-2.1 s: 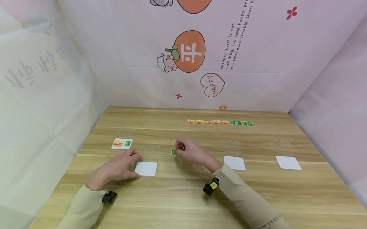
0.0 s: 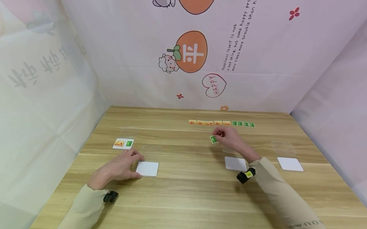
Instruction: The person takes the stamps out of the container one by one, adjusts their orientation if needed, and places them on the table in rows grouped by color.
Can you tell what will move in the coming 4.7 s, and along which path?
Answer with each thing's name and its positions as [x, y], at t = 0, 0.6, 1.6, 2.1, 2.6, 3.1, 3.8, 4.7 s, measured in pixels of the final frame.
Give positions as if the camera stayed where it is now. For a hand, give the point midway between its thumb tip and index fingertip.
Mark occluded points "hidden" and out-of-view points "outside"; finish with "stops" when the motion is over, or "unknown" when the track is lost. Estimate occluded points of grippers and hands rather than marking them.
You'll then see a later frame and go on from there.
green stamp: [213, 139] [224, 136] [234, 129] [237, 126] [241, 125] [246, 124] [253, 125] [258, 126]
right hand: [217, 137] [228, 134] [239, 126] [242, 123] [246, 122] [250, 121] [258, 121] [264, 124]

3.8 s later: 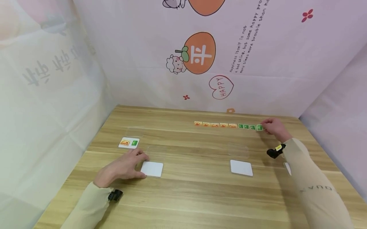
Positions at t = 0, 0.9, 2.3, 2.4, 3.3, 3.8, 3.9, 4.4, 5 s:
left hand: [151, 169] [151, 168] [150, 168] [150, 168] [148, 161] [141, 154] [139, 152] [133, 144] [130, 139]
right hand: [265, 125] [272, 128] [271, 128] [271, 128] [271, 126] [268, 121] [268, 119] [266, 115] [257, 111]

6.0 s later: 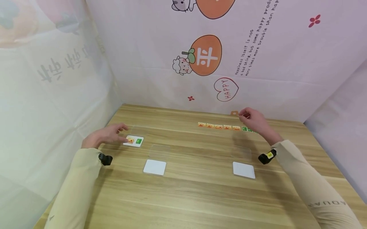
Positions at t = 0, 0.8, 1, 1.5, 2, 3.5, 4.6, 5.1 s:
right hand: [243, 116] [229, 122] [224, 123] [212, 128] [194, 134] [168, 139] [153, 139] [148, 139]

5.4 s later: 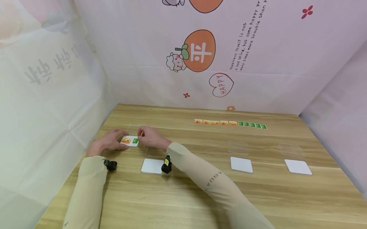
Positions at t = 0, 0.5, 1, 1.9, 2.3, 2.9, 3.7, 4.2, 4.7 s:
right hand: [142, 138] [138, 139] [136, 139] [133, 142] [133, 143] [134, 142] [134, 142] [134, 141] [139, 136]

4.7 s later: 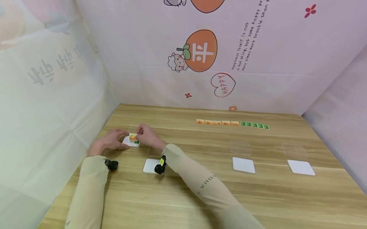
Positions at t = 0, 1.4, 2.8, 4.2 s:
orange-yellow stamp: [133, 137] [152, 131] [171, 125] [184, 122]
right hand: [141, 136] [160, 128] [178, 123] [190, 120]

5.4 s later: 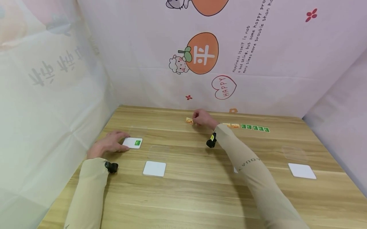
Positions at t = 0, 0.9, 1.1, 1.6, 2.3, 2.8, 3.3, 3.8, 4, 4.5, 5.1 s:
right hand: [197, 120] [199, 122] [199, 122] [199, 120] [192, 120] [184, 122] [177, 126] [166, 129] [161, 131] [152, 134] [146, 138]

